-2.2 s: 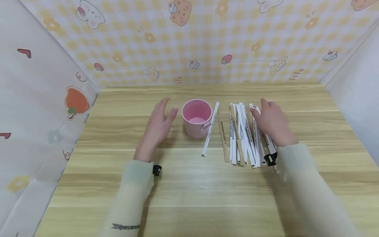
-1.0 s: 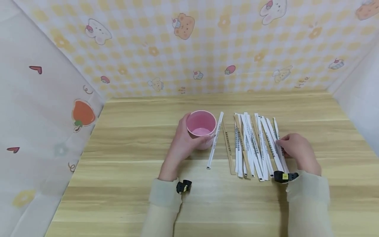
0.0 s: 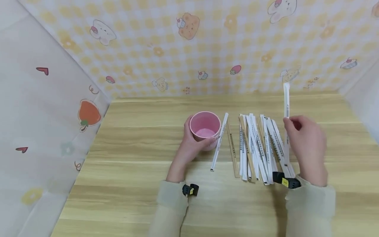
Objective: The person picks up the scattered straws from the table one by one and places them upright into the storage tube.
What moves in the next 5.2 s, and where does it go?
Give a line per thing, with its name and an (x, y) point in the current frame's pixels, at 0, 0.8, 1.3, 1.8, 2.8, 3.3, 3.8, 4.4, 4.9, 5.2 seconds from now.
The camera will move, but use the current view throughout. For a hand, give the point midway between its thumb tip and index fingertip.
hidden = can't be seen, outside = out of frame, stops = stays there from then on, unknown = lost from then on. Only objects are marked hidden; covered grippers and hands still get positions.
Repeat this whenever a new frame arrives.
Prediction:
white paper-wrapped straw: (287, 124) (235, 100) (208, 108) (191, 117) (213, 108) stops
right hand: (286, 118) (230, 103) (205, 112) (190, 123) (202, 122) (236, 115) (276, 122) (278, 137) (275, 143) (277, 140)

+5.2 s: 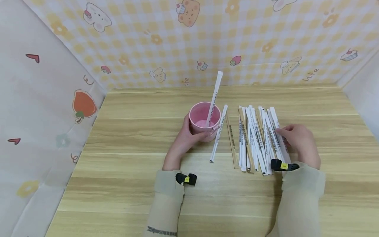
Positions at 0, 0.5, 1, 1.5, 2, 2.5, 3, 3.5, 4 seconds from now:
white paper-wrapped straw: (278, 135) (276, 117) (268, 89) (232, 94) (209, 92) (204, 99) (204, 98) (200, 98) (200, 98)
right hand: (278, 132) (276, 112) (263, 92) (232, 87) (207, 94) (202, 99) stops

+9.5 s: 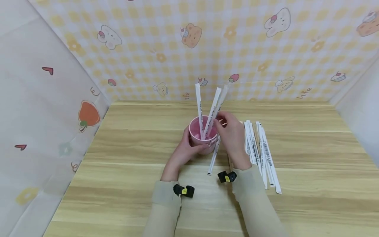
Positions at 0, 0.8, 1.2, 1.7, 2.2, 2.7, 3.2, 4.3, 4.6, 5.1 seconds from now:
white paper-wrapped straw: hidden hidden hidden hidden (267, 153) (267, 153) (266, 153) (262, 119) (260, 106) (232, 111)
right hand: (214, 116) (215, 116) (235, 113) (262, 121) (264, 136) (262, 142) (261, 142) (262, 106) (258, 101) (238, 99)

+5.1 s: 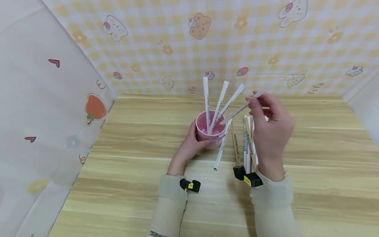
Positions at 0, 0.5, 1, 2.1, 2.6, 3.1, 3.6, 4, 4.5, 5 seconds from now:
white paper-wrapped straw: (244, 107) (233, 111) (226, 109) (221, 106) stops
white paper-wrapped straw: hidden hidden hidden hidden hidden (271, 146) (271, 146) (271, 143) (277, 130) (265, 109)
right hand: (251, 95) (237, 97) (226, 104) (236, 108) (263, 119) (270, 134) (266, 144) (270, 142) (276, 124) (264, 108)

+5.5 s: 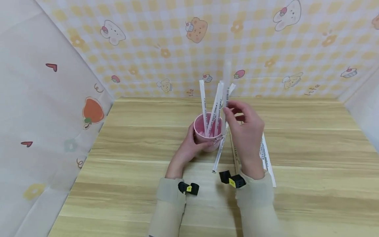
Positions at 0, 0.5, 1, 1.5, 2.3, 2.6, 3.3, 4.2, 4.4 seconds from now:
white paper-wrapped straw: (226, 102) (218, 94) (199, 106) (194, 110) (201, 108) stops
right hand: (226, 104) (215, 101) (198, 111) (195, 116) (198, 115) (207, 113) (254, 116) (265, 144) (264, 146)

